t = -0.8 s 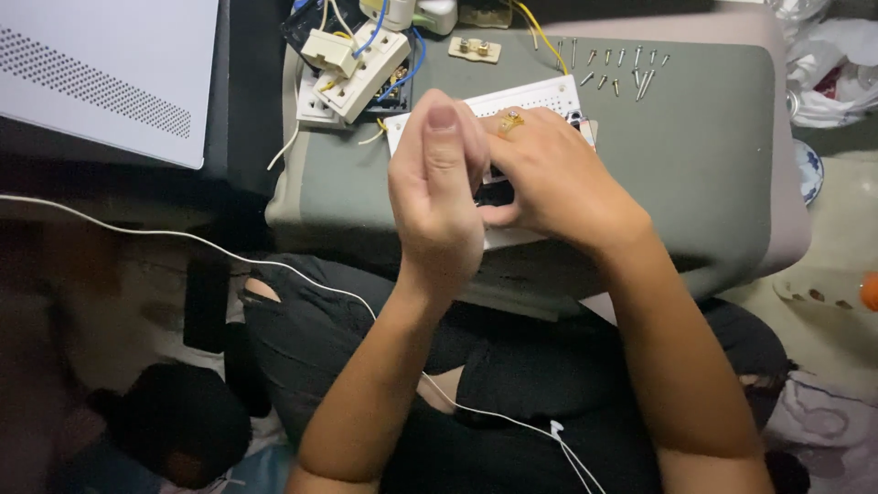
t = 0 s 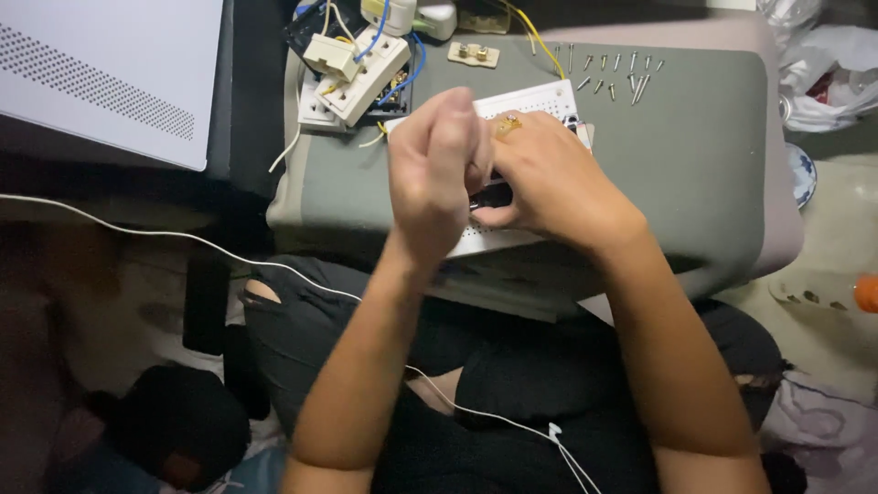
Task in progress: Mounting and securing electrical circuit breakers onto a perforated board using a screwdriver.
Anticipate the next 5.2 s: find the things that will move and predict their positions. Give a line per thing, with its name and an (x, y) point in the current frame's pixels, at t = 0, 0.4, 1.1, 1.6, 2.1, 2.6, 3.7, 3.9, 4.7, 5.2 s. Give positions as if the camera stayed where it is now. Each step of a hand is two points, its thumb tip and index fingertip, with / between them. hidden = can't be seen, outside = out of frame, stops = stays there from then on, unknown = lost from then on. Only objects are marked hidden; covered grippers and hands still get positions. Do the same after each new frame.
left hand: (465, 104)/(461, 169) (477, 108)/(496, 140) (480, 110)/(510, 157) (500, 138)/(474, 197) (476, 128)/(475, 194) (443, 125)/(462, 173) (492, 124)/(478, 179) (448, 115)/(472, 155) (467, 124)/(471, 176) (508, 122)/(493, 165)
right hand: (477, 210)/(490, 180) (476, 216)/(489, 169) (478, 219)/(500, 178) (470, 228)/(491, 167) (473, 221)/(496, 179) (482, 214)/(481, 166) (480, 218)/(496, 185) (480, 211)/(481, 160) (483, 211)/(493, 178) (486, 213)/(489, 170)

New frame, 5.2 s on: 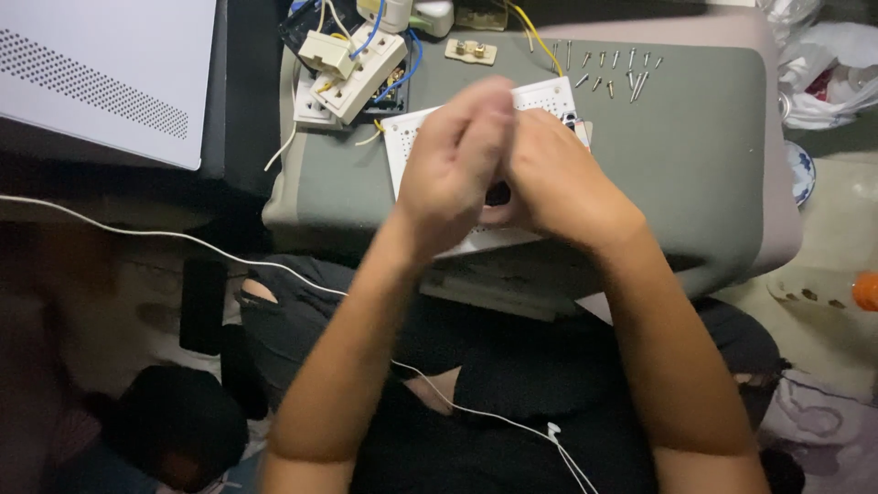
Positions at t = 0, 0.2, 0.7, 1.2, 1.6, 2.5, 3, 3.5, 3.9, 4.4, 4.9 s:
black-handled screwdriver: hidden (437, 165) (459, 198) hidden hidden (446, 206) (444, 190) (441, 175) (439, 162) (428, 164) hidden
left hand: (504, 117)/(489, 161) (461, 122)/(466, 178) (460, 113)/(472, 163) (495, 136)/(497, 197) (469, 130)/(474, 191) (458, 114)/(445, 173) (450, 120)/(459, 179) (471, 117)/(479, 165) (477, 126)/(467, 193) (453, 120)/(473, 183) (505, 144)/(478, 202)
right hand: (483, 210)/(486, 167) (478, 208)/(482, 170) (479, 211)/(487, 175) (472, 221)/(484, 161) (487, 209)/(506, 184) (478, 205)/(499, 180) (480, 207)/(496, 178) (483, 214)/(494, 178) (482, 208)/(502, 190) (466, 219)/(489, 180) (475, 217)/(494, 178)

